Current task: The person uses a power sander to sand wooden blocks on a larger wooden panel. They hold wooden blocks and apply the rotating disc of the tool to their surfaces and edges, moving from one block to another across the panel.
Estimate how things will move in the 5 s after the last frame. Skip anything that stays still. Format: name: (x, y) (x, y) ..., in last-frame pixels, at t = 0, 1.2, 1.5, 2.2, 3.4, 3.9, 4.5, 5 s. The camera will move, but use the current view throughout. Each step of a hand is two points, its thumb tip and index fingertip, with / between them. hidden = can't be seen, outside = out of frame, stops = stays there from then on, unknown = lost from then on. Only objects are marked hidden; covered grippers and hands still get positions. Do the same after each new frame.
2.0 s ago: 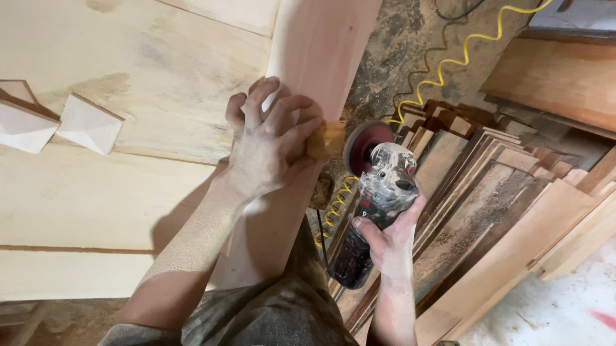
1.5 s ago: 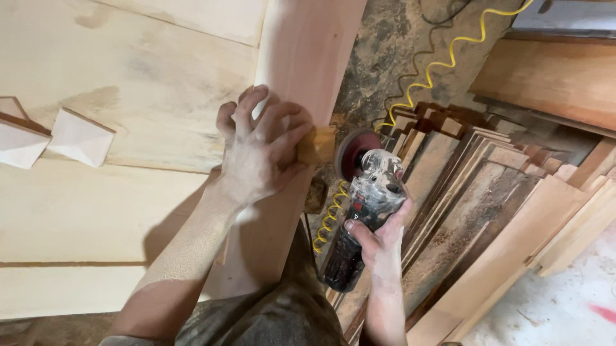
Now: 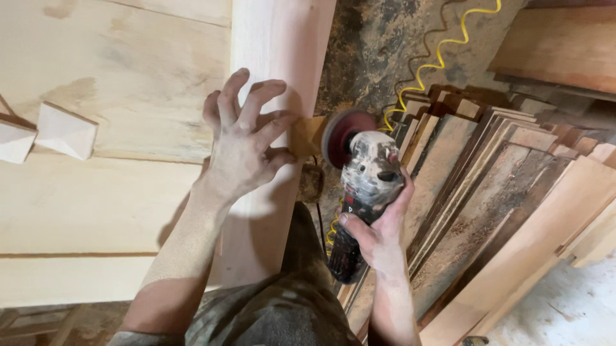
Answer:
angle grinder with sanding disc: (366, 189) (365, 189) (362, 189) (379, 193) (355, 190) (349, 184) (383, 205) (398, 196)
yellowish faceted wooden block: (308, 136) (307, 133) (309, 136) (296, 133) (301, 142) (300, 137) (286, 128) (276, 105)
left hand: (290, 161)/(291, 124) (293, 164)/(294, 124) (294, 162)/(297, 122) (291, 157)/(279, 124) (288, 164)/(287, 129) (290, 161)/(290, 125) (279, 162)/(271, 109) (266, 130)/(265, 101)
right hand: (344, 214)/(393, 160) (341, 214)/(389, 165) (338, 209)/(389, 165) (361, 211)/(407, 172) (337, 212)/(382, 163) (331, 210)/(380, 160) (382, 221)/(373, 192) (403, 212)/(376, 189)

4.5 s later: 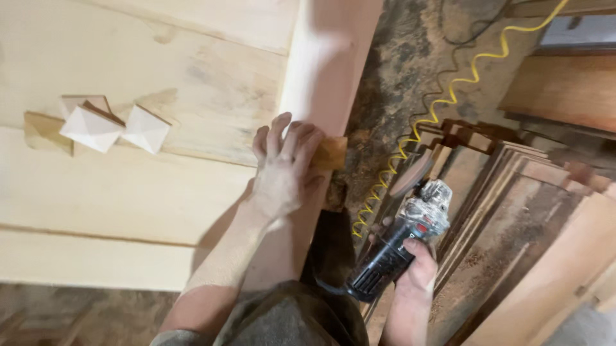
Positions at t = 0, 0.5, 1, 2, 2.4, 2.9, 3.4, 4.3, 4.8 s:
angle grinder with sanding disc: (409, 229) (424, 221) (382, 202) (388, 184) (388, 186) (385, 193) (428, 184) (389, 189) (378, 195)
yellowish faceted wooden block: (329, 153) (322, 132) (338, 137) (334, 138) (334, 140) (329, 137) (325, 133) (328, 139) (338, 141)
left hand: (319, 181)/(319, 136) (311, 153)/(315, 128) (329, 154)/(327, 131) (321, 156)/(324, 135) (320, 158)/(325, 136) (321, 152)/(323, 133) (308, 155)/(308, 129) (332, 143)/(317, 113) (331, 157)/(336, 125)
right hand: (408, 243)/(399, 216) (429, 235)/(403, 213) (387, 210)/(368, 194) (393, 186)/(373, 183) (391, 187)/(370, 189) (390, 193)/(370, 195) (431, 180)/(409, 186) (393, 189)/(371, 192) (384, 196)/(361, 199)

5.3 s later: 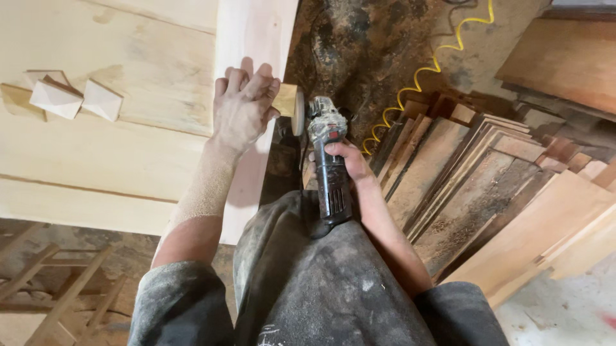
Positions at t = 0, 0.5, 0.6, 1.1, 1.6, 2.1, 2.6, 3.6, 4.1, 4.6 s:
angle grinder with sanding disc: (327, 147) (334, 138) (334, 138) (331, 146) (330, 156) (347, 157) (367, 158) (487, 130) (441, 138) (429, 134)
yellowish faceted wooden block: (283, 100) (284, 100) (284, 101) (284, 99) (283, 100) (275, 97) (304, 83) (336, 69) (379, 71) (322, 102)
left hand: (276, 115)/(278, 87) (279, 117)/(278, 88) (279, 117)/(278, 88) (279, 116)/(276, 86) (277, 117)/(277, 87) (287, 115)/(267, 79) (255, 102)/(252, 85) (341, 79)/(326, 55) (376, 87)/(380, 61) (313, 98)/(327, 91)
right hand: (332, 148)/(317, 147) (337, 138)/(321, 139) (336, 139)/(322, 138) (333, 146)/(318, 148) (331, 156)/(319, 155) (347, 157)/(334, 153) (371, 159)/(358, 155) (502, 132)/(480, 123) (453, 142)/(433, 134) (437, 139)/(420, 126)

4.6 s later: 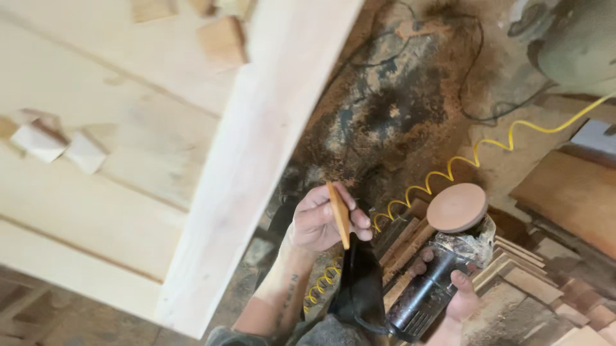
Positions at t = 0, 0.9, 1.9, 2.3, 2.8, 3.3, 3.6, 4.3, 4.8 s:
angle grinder with sanding disc: (448, 264) (384, 276) (327, 254) (336, 242) (346, 262) (351, 267) (347, 268) (338, 253) (332, 263)
yellowish faceted wooden block: (339, 215) (268, 151) (309, 180) (309, 181) (303, 181) (294, 179) (298, 188) (308, 193) (304, 194)
left hand: (329, 207)/(348, 205) (250, 176)/(246, 177) (295, 188)/(309, 166) (294, 192)/(307, 168) (269, 186)/(301, 165) (288, 195)/(295, 163) (293, 202)/(300, 168) (291, 211)/(308, 177) (288, 210)/(305, 178)
right hand: (458, 276)/(439, 248) (388, 292)/(377, 258) (324, 266)/(320, 238) (333, 250)/(328, 227) (345, 272)/(337, 249) (355, 279)/(337, 258) (355, 280)/(332, 257) (337, 263)/(328, 239) (331, 270)/(319, 255)

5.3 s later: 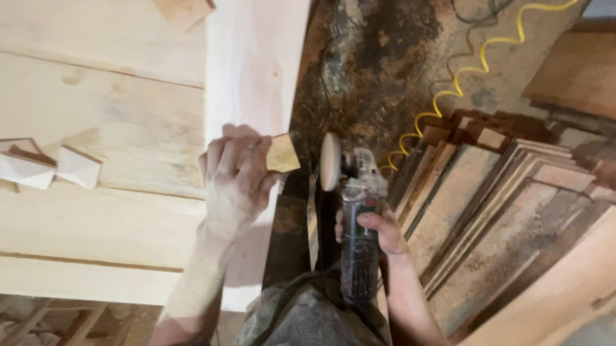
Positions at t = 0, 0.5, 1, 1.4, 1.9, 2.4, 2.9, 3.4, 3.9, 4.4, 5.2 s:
angle grinder with sanding disc: (361, 210) (338, 215) (342, 208) (361, 217) (378, 216) (372, 220) (355, 219) (341, 212) (345, 210) (404, 228) (437, 313)
yellowish faceted wooden block: (281, 154) (278, 159) (282, 159) (262, 150) (264, 145) (262, 147) (279, 161) (285, 163) (289, 162) (181, 172) (88, 187)
peach faceted wooden block: (183, 11) (183, 11) (183, 11) (183, 11) (183, 11) (183, 11) (183, 11) (183, 11) (183, 11) (183, 11) (158, 44)
left hand: (282, 175)/(267, 141) (273, 182)/(272, 153) (276, 184)/(274, 154) (270, 162)/(236, 157) (277, 162)/(257, 116) (280, 152)/(256, 121) (285, 180)/(285, 140) (288, 183)/(290, 141) (286, 183)/(287, 144) (179, 199)/(140, 200) (148, 55)/(125, 46)
right hand: (360, 220)/(349, 200) (337, 226)/(324, 212) (340, 219)/(327, 198) (361, 227)/(351, 203) (377, 226)/(363, 211) (372, 228)/(358, 217) (355, 228)/(339, 212) (348, 223)/(328, 210) (347, 223)/(329, 210) (417, 235)/(389, 223) outside/(405, 295)

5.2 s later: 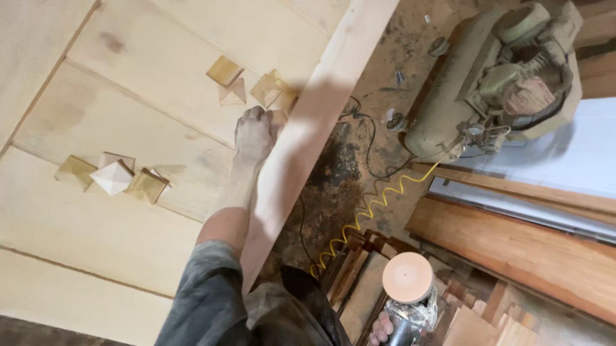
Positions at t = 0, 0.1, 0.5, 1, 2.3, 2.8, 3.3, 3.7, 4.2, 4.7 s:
angle grinder with sanding disc: (410, 312) (405, 312) (408, 323) (376, 286) (330, 251) (333, 254) (332, 254) (323, 245) (326, 246) (339, 255)
peach faceted wooden block: (277, 119) (271, 104) (275, 193) (284, 199) (295, 218) (297, 218) (297, 216) (291, 214) (291, 214) (286, 216)
left hand: (280, 123)/(270, 114) (273, 113)/(266, 119) (270, 201)/(264, 198) (283, 220)/(281, 192) (294, 234)/(294, 206) (295, 233)/(295, 205) (296, 231)/(296, 203) (300, 228)/(296, 201) (298, 228)/(296, 200) (280, 224)/(289, 198)
right hand: (409, 334)/(387, 307) (410, 340)/(389, 310) (422, 343)/(390, 298) (369, 304)/(366, 275) (316, 265)/(341, 240) (319, 267)/(342, 243) (317, 265)/(348, 246) (310, 258)/(333, 238) (312, 259)/(338, 238) (322, 261)/(353, 247)

